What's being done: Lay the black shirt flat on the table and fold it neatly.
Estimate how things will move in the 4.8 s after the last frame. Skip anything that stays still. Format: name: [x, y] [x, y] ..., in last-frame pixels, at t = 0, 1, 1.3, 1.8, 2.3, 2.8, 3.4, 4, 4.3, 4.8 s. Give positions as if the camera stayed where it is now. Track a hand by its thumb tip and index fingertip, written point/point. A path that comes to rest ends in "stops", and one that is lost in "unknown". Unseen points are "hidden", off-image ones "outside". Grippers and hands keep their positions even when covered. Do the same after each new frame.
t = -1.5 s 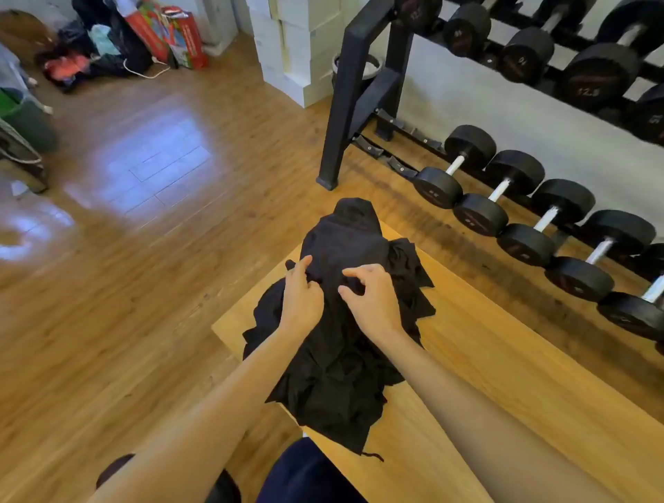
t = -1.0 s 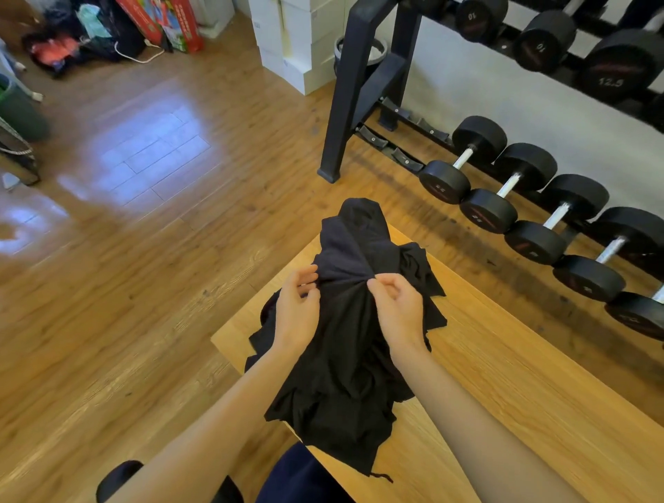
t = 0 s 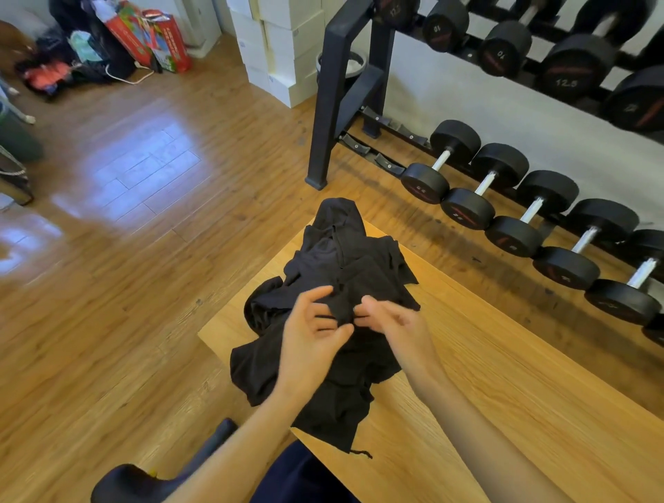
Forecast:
black sleeveless shirt: [348, 337] [382, 321] [394, 321] [397, 313] [390, 339] [400, 331] [416, 346] [435, 340] [491, 330] [603, 312]
left hand: [352, 327]/[332, 289] [380, 280]/[397, 261] [384, 300]/[387, 285] [399, 283]/[402, 282] [429, 321]/[431, 313] [379, 282]/[390, 289] [430, 314]/[424, 293] [451, 281]/[454, 289] [479, 241]/[482, 240] [581, 178]/[583, 182]
right hand: [362, 301]/[354, 305] [459, 310]/[452, 313] [490, 316]/[487, 321] [506, 313]/[500, 298] [428, 315]/[420, 307] [501, 337]/[491, 342] [509, 361]/[504, 369] [540, 387]/[537, 373] [642, 418]/[641, 412] outside

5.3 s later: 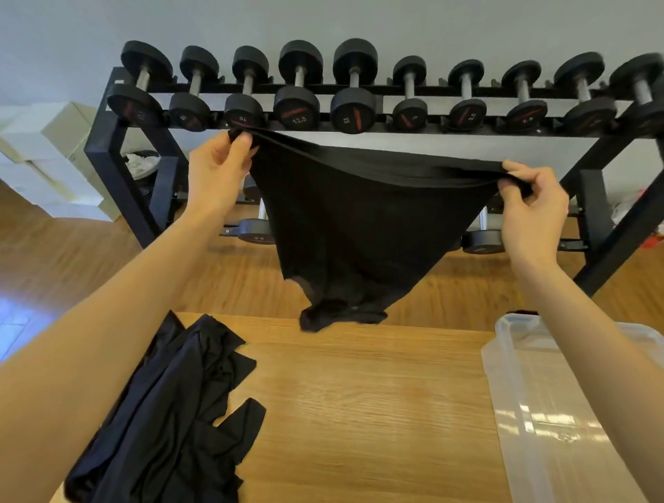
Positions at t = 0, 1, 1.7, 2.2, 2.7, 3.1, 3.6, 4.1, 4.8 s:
black sleeveless shirt: [358, 223] [351, 361] [340, 439] outside outside [329, 477] [340, 406] stops
left hand: [246, 140]/[255, 132] [224, 371]/[237, 368] outside/[202, 477] outside outside [196, 444]/[210, 447] [240, 323]/[237, 341] [254, 323]/[252, 322] [233, 444]/[226, 415]
right hand: [507, 182]/[507, 173] [486, 386]/[479, 376] outside outside outside [467, 449]/[459, 447] [440, 334]/[435, 338] [427, 327]/[433, 343] [448, 440]/[461, 432]

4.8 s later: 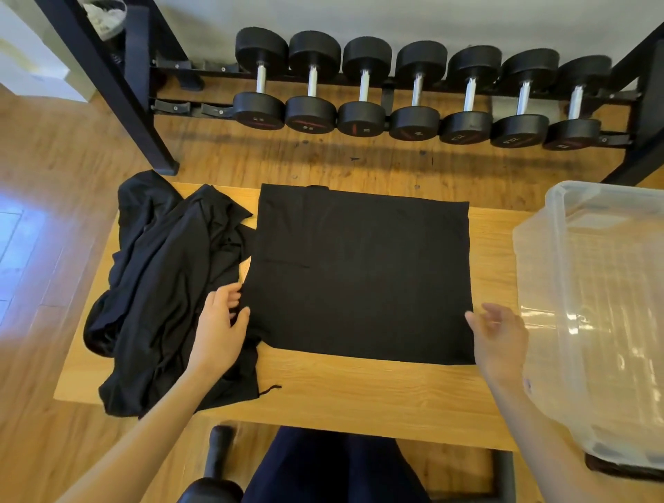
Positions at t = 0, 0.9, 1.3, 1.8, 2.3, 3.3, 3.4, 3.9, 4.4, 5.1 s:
black sleeveless shirt: [358, 275] [374, 322] [378, 325] [375, 326] [377, 325] [375, 311] stops
left hand: [247, 308]/[238, 284] [264, 385]/[249, 346] [272, 270]/[278, 258] [285, 242]/[277, 228] [285, 243]/[271, 238] [336, 333]/[317, 286] [334, 336]/[312, 289] [294, 380]/[290, 343] [266, 385]/[242, 372] [271, 381]/[256, 374]
right hand: [467, 312]/[481, 306] [492, 405]/[498, 382] [474, 282]/[475, 268] [477, 252]/[482, 245] [497, 251]/[488, 247] [418, 297]/[436, 270] [418, 301]/[437, 272] [431, 370]/[451, 338] [479, 395]/[500, 366] [490, 399]/[499, 378]

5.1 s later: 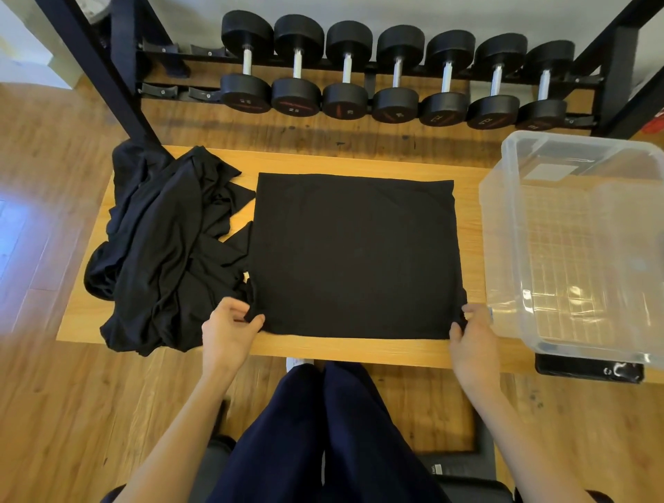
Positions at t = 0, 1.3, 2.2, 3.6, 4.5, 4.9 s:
black sleeveless shirt: [356, 256] [358, 228] [352, 216] [385, 107] [359, 277] [360, 255]
left hand: [262, 313]/[248, 308] [351, 266]/[339, 252] [339, 281]/[336, 257] [285, 51]/[261, 40] [310, 200]/[311, 200] [314, 174]/[326, 175]
right hand: [457, 324]/[465, 307] [355, 255]/[346, 250] [365, 199]/[359, 196] [513, 37]/[510, 14] [407, 202]/[403, 202] [404, 176]/[400, 182]

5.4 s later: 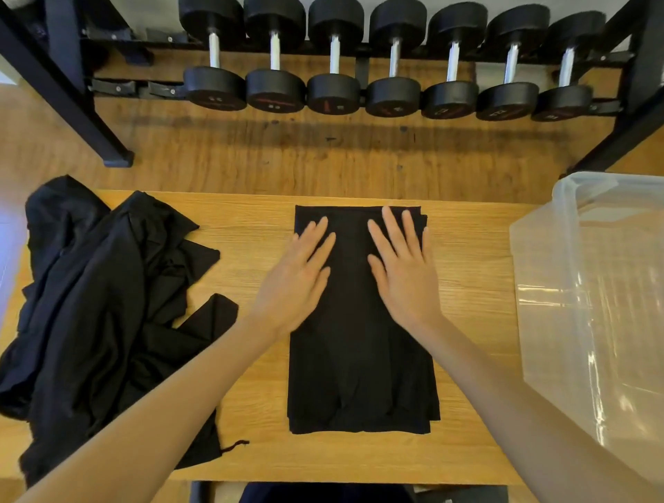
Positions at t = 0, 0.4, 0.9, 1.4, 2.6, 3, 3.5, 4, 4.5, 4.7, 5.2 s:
black sleeveless shirt: [361, 322] [361, 322] [362, 318] [362, 312] [361, 303] [361, 303] [363, 302] [362, 297] [361, 292] [360, 286] [357, 285]
left hand: [329, 268]/[328, 231] [334, 283]/[318, 238] [308, 221]/[311, 200] [305, 202]/[308, 201] [342, 349]/[330, 301] [326, 431]/[321, 367] [311, 399]/[308, 389] [308, 364]/[302, 366] [311, 353]/[305, 354] [309, 341]/[305, 348] [290, 290]/[292, 299]
right hand: [374, 254]/[376, 221] [380, 256]/[394, 221] [419, 217]/[424, 208] [414, 199]/[418, 201] [379, 336]/[392, 297] [376, 398]/[377, 351] [372, 420]/[376, 370] [383, 389]/[375, 367] [351, 385]/[366, 349] [371, 366]/[365, 352] [350, 282]/[360, 302]

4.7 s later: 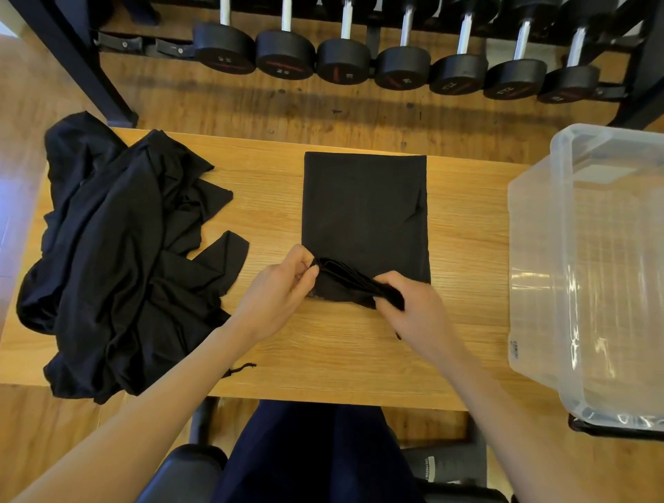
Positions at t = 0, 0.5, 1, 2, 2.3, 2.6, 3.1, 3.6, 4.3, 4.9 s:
black sleeveless shirt: [365, 228] [363, 228] [364, 224] [364, 221] [364, 220] [366, 220] [366, 220] [367, 225] [368, 237] [364, 254]
left hand: [317, 270]/[313, 276] [300, 226]/[301, 236] [314, 246]/[286, 203] [351, 230]/[350, 219] [341, 214]/[342, 204] [341, 269]/[345, 235] [342, 267]/[341, 231] [313, 166]/[304, 147] [306, 214]/[312, 203] [306, 269]/[316, 264]
right hand: [372, 299]/[368, 286] [357, 218]/[365, 242] [400, 218]/[405, 203] [382, 245]/[387, 237] [387, 236]/[390, 238] [369, 267]/[366, 235] [376, 264]/[385, 231] [412, 168]/[423, 155] [425, 220]/[421, 207] [430, 265]/[413, 255]

